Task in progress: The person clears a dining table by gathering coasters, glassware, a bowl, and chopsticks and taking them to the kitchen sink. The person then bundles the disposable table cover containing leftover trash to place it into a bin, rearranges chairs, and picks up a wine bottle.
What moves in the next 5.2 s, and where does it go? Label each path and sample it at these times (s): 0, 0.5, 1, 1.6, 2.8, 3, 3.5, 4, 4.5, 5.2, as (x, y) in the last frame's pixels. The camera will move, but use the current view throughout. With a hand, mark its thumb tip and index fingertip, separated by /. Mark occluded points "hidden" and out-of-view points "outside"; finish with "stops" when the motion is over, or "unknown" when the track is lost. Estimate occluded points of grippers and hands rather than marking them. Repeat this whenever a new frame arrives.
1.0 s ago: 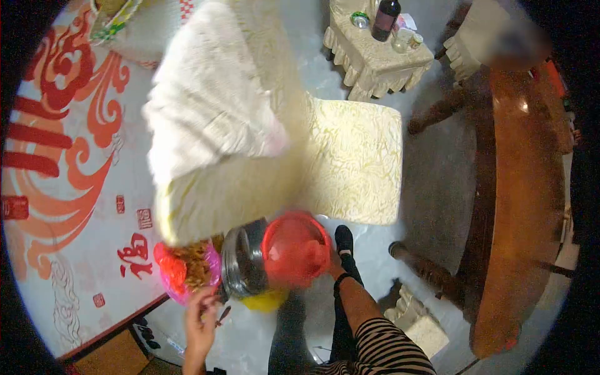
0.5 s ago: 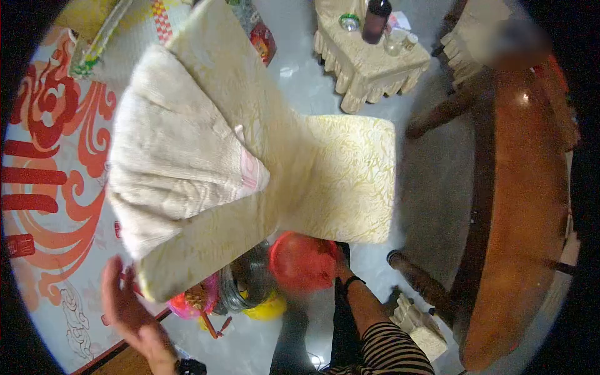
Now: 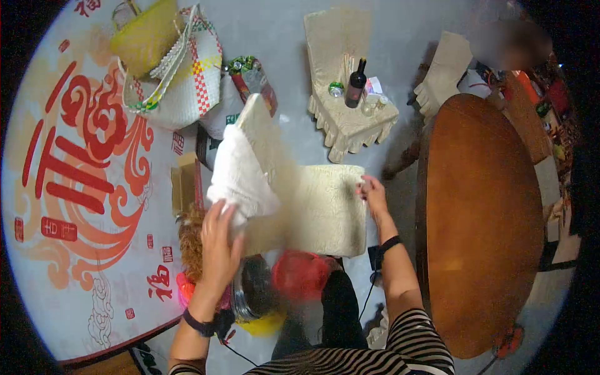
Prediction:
dark wine bottle with pink label: (355, 86) (355, 86) (355, 86) (356, 86) (354, 144) (351, 167) (326, 268) (142, 284) (210, 294) (178, 288)
left hand: (239, 235)/(233, 208) (236, 243)/(203, 224) (236, 238)/(206, 227) (240, 228)/(215, 217) (235, 228)/(193, 210) (265, 280)/(218, 242) outside/(204, 346) outside/(118, 368) outside/(159, 374) unknown
right hand: (364, 186)/(362, 177) (373, 102)/(373, 97) (362, 79)/(374, 72) (355, 62)/(362, 52) (364, 113)/(364, 100) (363, 135)/(361, 109) unknown

